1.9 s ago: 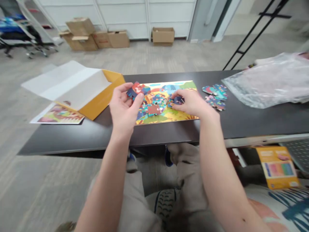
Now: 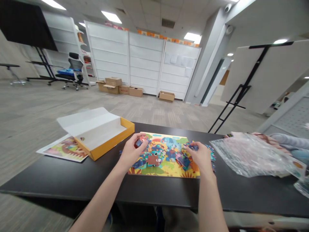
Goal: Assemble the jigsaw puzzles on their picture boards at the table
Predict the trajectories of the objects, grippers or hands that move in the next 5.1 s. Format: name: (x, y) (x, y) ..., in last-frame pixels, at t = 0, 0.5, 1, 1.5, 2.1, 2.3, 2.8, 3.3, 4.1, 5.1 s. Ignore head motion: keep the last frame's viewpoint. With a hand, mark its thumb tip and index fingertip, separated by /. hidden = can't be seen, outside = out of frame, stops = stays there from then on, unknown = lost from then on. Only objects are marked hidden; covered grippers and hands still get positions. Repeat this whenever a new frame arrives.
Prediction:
red and navy puzzle piece: (142, 140) (143, 140) (140, 143) (140, 143) (140, 143) (142, 146) (167, 143) (174, 143) (175, 150) hidden
dark blue and purple puzzle piece: (192, 148) (185, 156) (189, 156) (195, 156) hidden hidden hidden hidden hidden hidden
blue puzzle piece: hidden hidden hidden hidden hidden hidden hidden (138, 161) (140, 160) (136, 155)
left hand: (148, 142)/(146, 137) (148, 140)/(146, 136) (145, 143)/(144, 140) (145, 143)/(141, 141) (145, 144)/(142, 139) (148, 147)/(145, 143) (147, 155)/(146, 144) (140, 169)/(144, 153) (141, 163)/(144, 150) (137, 156)/(138, 145)
right hand: (187, 147)/(190, 146) (180, 154)/(181, 150) (186, 158)/(184, 155) (194, 156)/(191, 153) (152, 152)/(152, 149) (147, 156)/(147, 147) (167, 147)/(169, 142) (173, 147)/(176, 142) (171, 153)/(172, 149) (164, 159)/(167, 155)

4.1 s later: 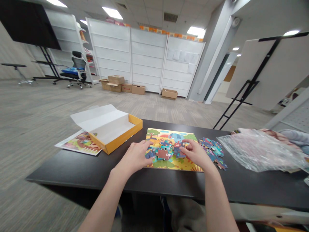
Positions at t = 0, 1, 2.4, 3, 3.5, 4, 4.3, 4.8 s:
blue puzzle piece: (150, 153) (146, 149) (154, 156) (153, 154) (167, 164) (171, 160) (173, 161) (179, 162)
left hand: (152, 156)/(154, 145) (148, 150)/(148, 140) (155, 159)/(160, 149) (153, 157)/(160, 148) (166, 168)/(172, 156) (172, 164)/(174, 157) (174, 164)/(175, 159) (180, 166)/(182, 160)
right hand: (180, 147)/(180, 143) (173, 153)/(176, 149) (161, 143)/(163, 136) (158, 145)/(156, 134) (188, 140)/(186, 137) (189, 152)/(187, 146) (185, 149)/(182, 145) (184, 141)/(180, 137)

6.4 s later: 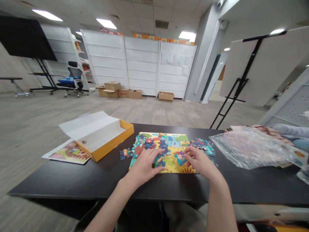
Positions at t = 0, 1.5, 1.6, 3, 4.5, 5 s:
teal and purple edge puzzle piece: (182, 157) (172, 163) (172, 163) (168, 167) stops
left hand: (163, 168)/(164, 152) (159, 163)/(164, 156) (160, 164)/(165, 157) (168, 173)/(170, 169) (151, 163)/(154, 156) (154, 165)/(159, 161)
right hand: (184, 155)/(183, 156) (174, 163)/(178, 165) (174, 162)/(178, 164) (209, 160)/(210, 155) (179, 168)/(181, 162) (182, 155)/(180, 153)

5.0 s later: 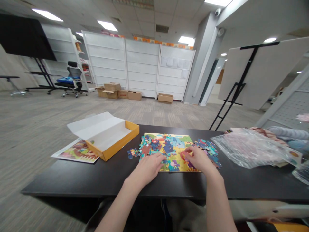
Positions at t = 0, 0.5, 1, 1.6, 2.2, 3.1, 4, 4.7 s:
green puzzle piece with yellow leaves: hidden hidden (170, 135) (176, 143) (159, 157) (158, 165) (169, 163) (171, 165)
left hand: (162, 164)/(166, 160) (160, 163)/(162, 163) (159, 162)/(159, 163) (159, 161)/(159, 157) (164, 165)/(164, 153) (161, 173)/(162, 161) (170, 173)/(170, 161) (172, 170)/(172, 163)
right hand: (186, 154)/(185, 153) (171, 137)/(169, 136) (169, 139)/(169, 133) (175, 144)/(173, 142) (163, 156)/(161, 155) (173, 172)/(169, 161) (178, 171)/(178, 163) (180, 170)/(177, 161)

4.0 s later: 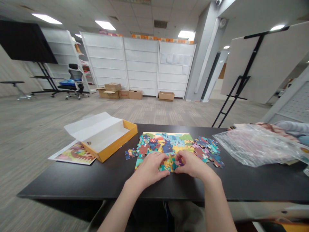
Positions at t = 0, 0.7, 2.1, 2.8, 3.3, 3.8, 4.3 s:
blue multicolored puzzle piece: hidden hidden (133, 148) (130, 151) (126, 151) stops
left hand: (168, 174)/(169, 161) (171, 171)/(171, 164) (135, 151)/(133, 146) (129, 151)/(128, 149) (173, 169)/(172, 161) (173, 171)/(172, 167) (171, 171)/(172, 167)
right hand: (178, 171)/(177, 163) (179, 170)/(176, 161) (191, 161)/(188, 155) (183, 145)/(178, 144) (211, 147)/(208, 146) (213, 158)/(215, 157) (214, 158)/(215, 155)

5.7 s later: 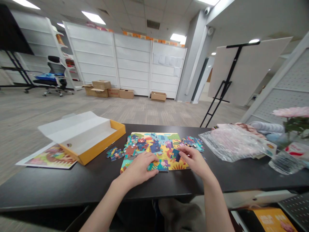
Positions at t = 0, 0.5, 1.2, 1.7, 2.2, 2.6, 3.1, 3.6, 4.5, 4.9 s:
navy corner puzzle piece: (177, 155) (175, 133) stops
blue multicolored puzzle piece: (113, 153) (113, 153) (113, 153) (113, 153) (112, 151) (113, 150) (115, 142) (118, 140) (124, 144) hidden
left hand: (157, 171)/(159, 164) (158, 172)/(158, 165) (157, 172)/(158, 165) (158, 173)/(158, 165) (115, 151)/(115, 147) (113, 151)/(113, 148) (115, 143)/(114, 137) (120, 143)/(118, 136) (130, 146)/(127, 138) (175, 160)/(177, 150)
right hand: (179, 152)/(176, 151) (177, 130)/(176, 130) (173, 134)/(175, 133) (173, 136)/(174, 134) (175, 135)/(174, 135) (176, 135)/(173, 134) (174, 136)/(173, 134) (193, 121)/(191, 123) (199, 143)/(196, 137) (194, 131)/(195, 132)

